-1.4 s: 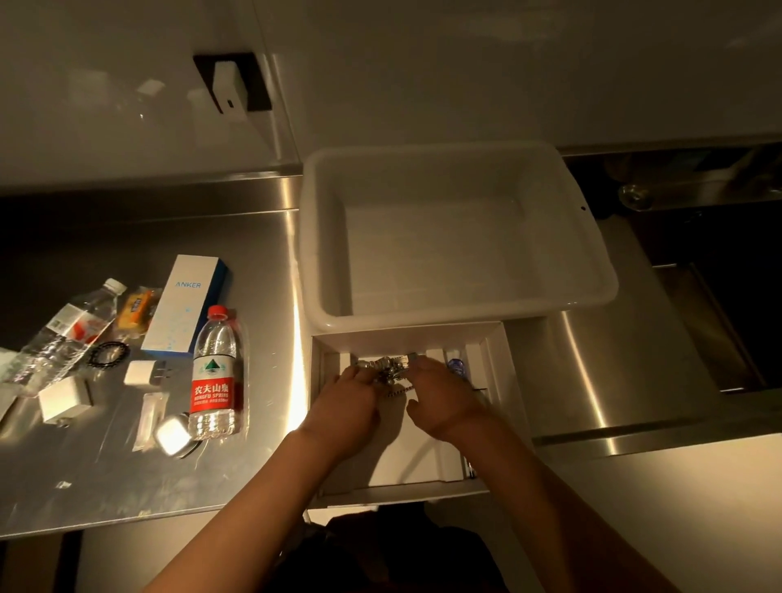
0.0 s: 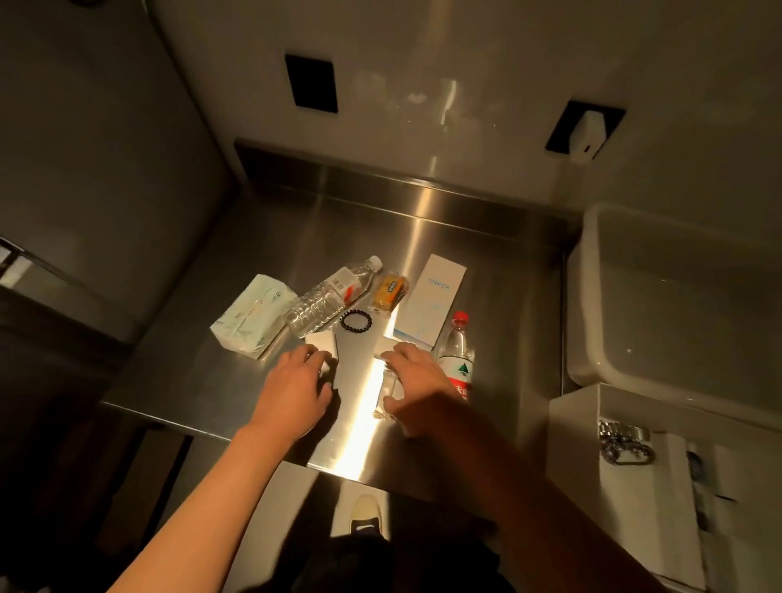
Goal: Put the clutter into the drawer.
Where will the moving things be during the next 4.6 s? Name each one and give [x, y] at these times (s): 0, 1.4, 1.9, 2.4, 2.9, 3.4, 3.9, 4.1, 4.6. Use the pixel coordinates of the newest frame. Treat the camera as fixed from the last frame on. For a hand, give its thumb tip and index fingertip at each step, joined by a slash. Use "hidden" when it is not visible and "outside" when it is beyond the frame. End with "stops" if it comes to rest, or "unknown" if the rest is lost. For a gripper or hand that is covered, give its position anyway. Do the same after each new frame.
large white charger plug: [320, 344] [408, 351] [581, 396] [642, 456] hidden hidden hidden hidden [615, 468]
small white charger plug: [385, 347] [439, 344] [619, 393] [683, 470] [644, 478] [638, 481] [645, 475] [642, 475] [633, 474]
left hand: [331, 384]/[329, 354] [418, 373]/[409, 327] [600, 427]/[593, 376] [653, 487]/[659, 439] [626, 465]/[617, 449] [620, 461]/[616, 449] [613, 457]/[616, 437] [635, 444]/[658, 418] [577, 388]/[579, 364]
right hand: [384, 397]/[382, 351] [431, 355]/[442, 326] [607, 402]/[626, 376] [668, 479]/[684, 465] [642, 477]/[651, 456] [638, 489]/[641, 455] [634, 487]/[638, 455] [653, 465]/[653, 439] [630, 404]/[634, 364]

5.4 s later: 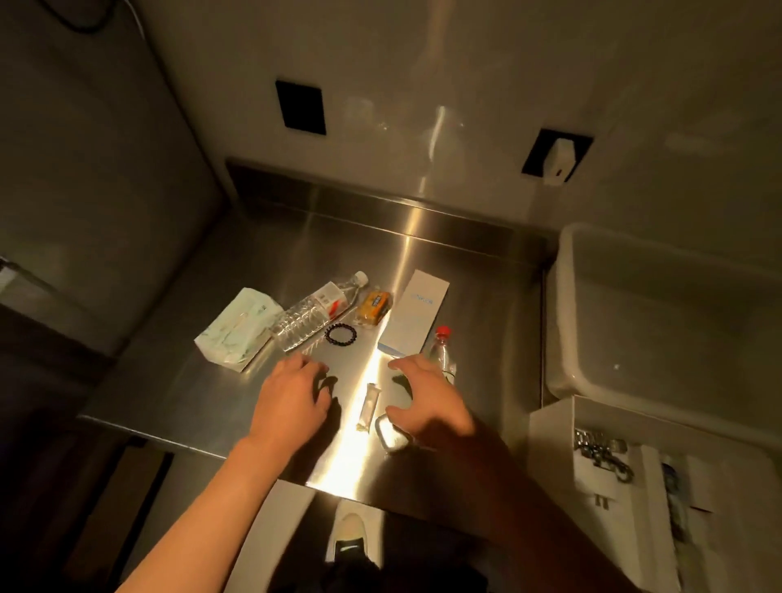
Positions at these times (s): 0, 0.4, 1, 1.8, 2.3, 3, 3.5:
black bead bracelet: [341, 334] [341, 334] [339, 352] [345, 371] [349, 384] [520, 382] [612, 448]
orange snack packet: [374, 306] [374, 306] [374, 316] [374, 332] [427, 375] [614, 432] [651, 507]
slim white sachet: [368, 407] [368, 407] [368, 407] [368, 407] [374, 401] [534, 411] [620, 476]
left hand: [328, 388]/[327, 367] [332, 373]/[332, 359] [332, 362]/[336, 358] [340, 385]/[350, 381] [367, 410]/[360, 404] [535, 422]/[524, 406] [622, 490]/[614, 471]
right hand: [387, 403]/[386, 360] [353, 399]/[357, 357] [365, 318]/[361, 296] [362, 337]/[381, 336] [432, 380]/[441, 372] [617, 444]/[627, 440] [643, 531]/[650, 517]

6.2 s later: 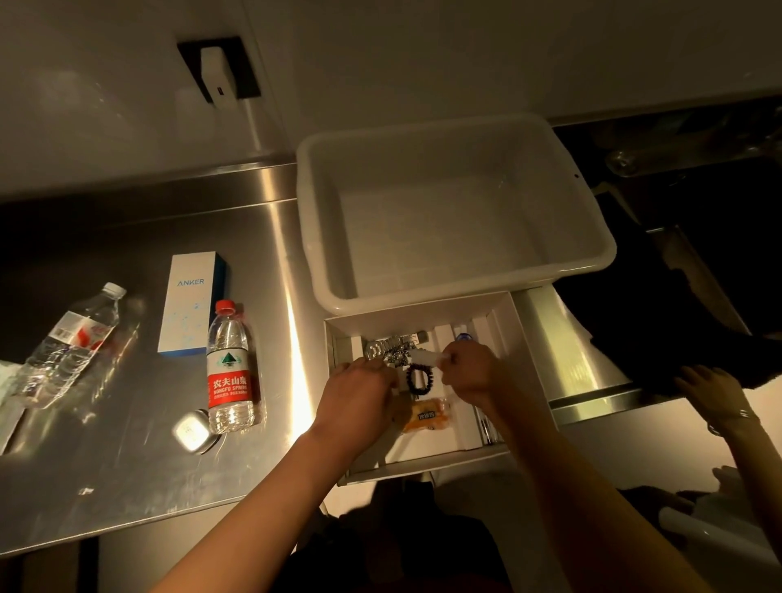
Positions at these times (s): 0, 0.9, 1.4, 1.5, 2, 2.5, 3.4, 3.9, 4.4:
silver earbud case: [194, 432] [194, 432] [194, 432] [194, 432] [195, 431] [196, 431] [367, 379] [409, 446] [402, 447]
left hand: [395, 393]/[396, 383] [382, 395]/[393, 385] [332, 393]/[346, 374] [306, 387]/[319, 362] [203, 451]/[190, 399] [202, 449]/[185, 400] [339, 410]/[337, 364] [362, 402]/[375, 375] [355, 402]/[370, 381]
right hand: [447, 357]/[447, 366] [418, 387]/[426, 385] [380, 361]/[391, 372] [346, 347]/[351, 352] [203, 424]/[201, 400] [208, 440]/[204, 424] [363, 385]/[356, 360] [411, 445]/[402, 435] [399, 429]/[400, 425]

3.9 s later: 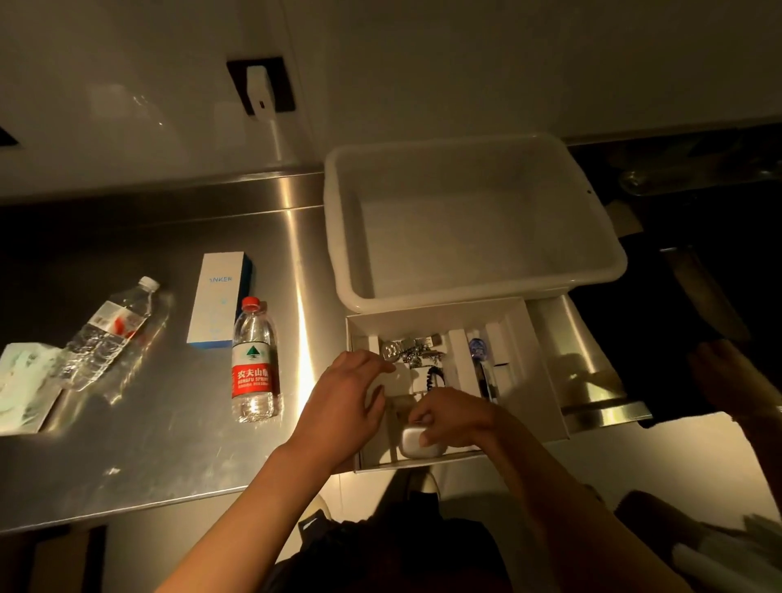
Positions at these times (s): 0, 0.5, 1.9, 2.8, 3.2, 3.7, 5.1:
pale green tissue pack: [27, 388] [27, 388] [27, 388] [46, 378] [54, 380] [32, 401] [207, 325]
white and blue Anker box: [219, 298] [219, 298] [219, 298] [219, 298] [216, 287] [190, 303] [244, 276]
left hand: [381, 393]/[393, 368] [374, 394]/[388, 375] [160, 389]/[166, 365] [37, 421]/outside [41, 410]/outside [15, 422]/outside [178, 345]/[134, 318]
right hand: [424, 440]/[416, 431] [412, 425]/[414, 422] [213, 383]/[228, 323] [158, 350]/[182, 306] [177, 324]/[207, 289] [173, 340]/[199, 296] [235, 323]/[269, 276]

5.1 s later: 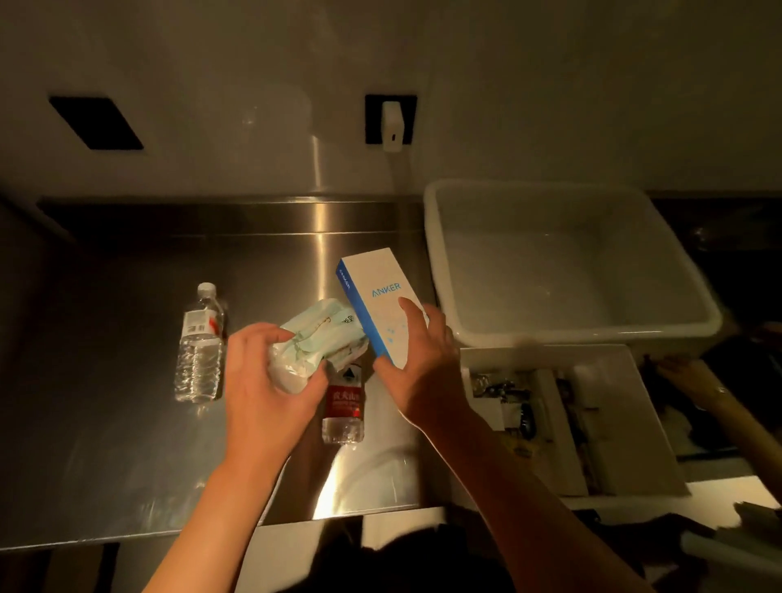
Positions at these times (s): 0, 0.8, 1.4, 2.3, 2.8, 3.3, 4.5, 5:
pale green tissue pack: [318, 344] [431, 328] [484, 358] [547, 423] [548, 456] [515, 440] stops
white and blue Anker box: [384, 303] [504, 371] [515, 393] [517, 385] stops
left hand: [325, 367]/[291, 337] [420, 351]/[393, 320] [467, 384]/[442, 351] [538, 454]/[525, 411] [535, 494]/[527, 445] [508, 467]/[508, 430] [299, 409]/[293, 378] [216, 385]/[183, 356]
right hand: [374, 349]/[406, 305] [514, 421]/[538, 372] [541, 428]/[534, 386] [558, 464]/[547, 366] [556, 486]/[541, 423] [527, 466]/[522, 412] [361, 422]/[372, 362] [310, 397]/[328, 353]

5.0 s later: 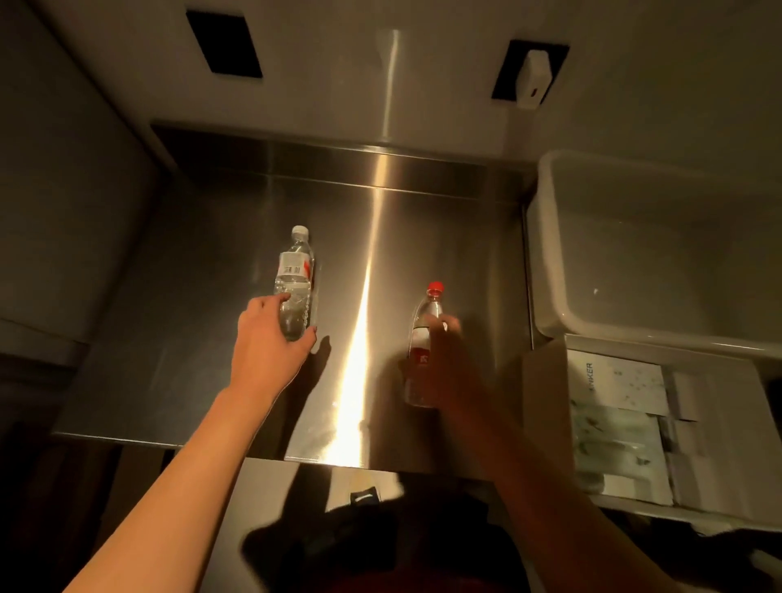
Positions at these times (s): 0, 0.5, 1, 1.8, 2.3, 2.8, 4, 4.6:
clear bottle with white cap: [295, 282] [296, 278] [307, 293] [368, 288] [534, 303] [633, 366] [646, 379] [686, 382]
water bottle with red cap and label: [425, 344] [421, 342] [416, 339] [460, 316] [629, 335] [736, 371] [669, 412] [644, 411]
left hand: [316, 329]/[286, 295] [315, 317]/[279, 284] [316, 336]/[289, 300] [378, 340]/[357, 287] [541, 362]/[529, 293] [616, 403]/[638, 343] [598, 395]/[608, 347] [659, 432]/[653, 363]
right hand: [403, 357]/[423, 316] [401, 361]/[439, 320] [402, 361]/[438, 324] [465, 339]/[477, 300] [630, 377]/[659, 333] [738, 403]/outside [705, 463]/[720, 405] [682, 462]/[682, 396]

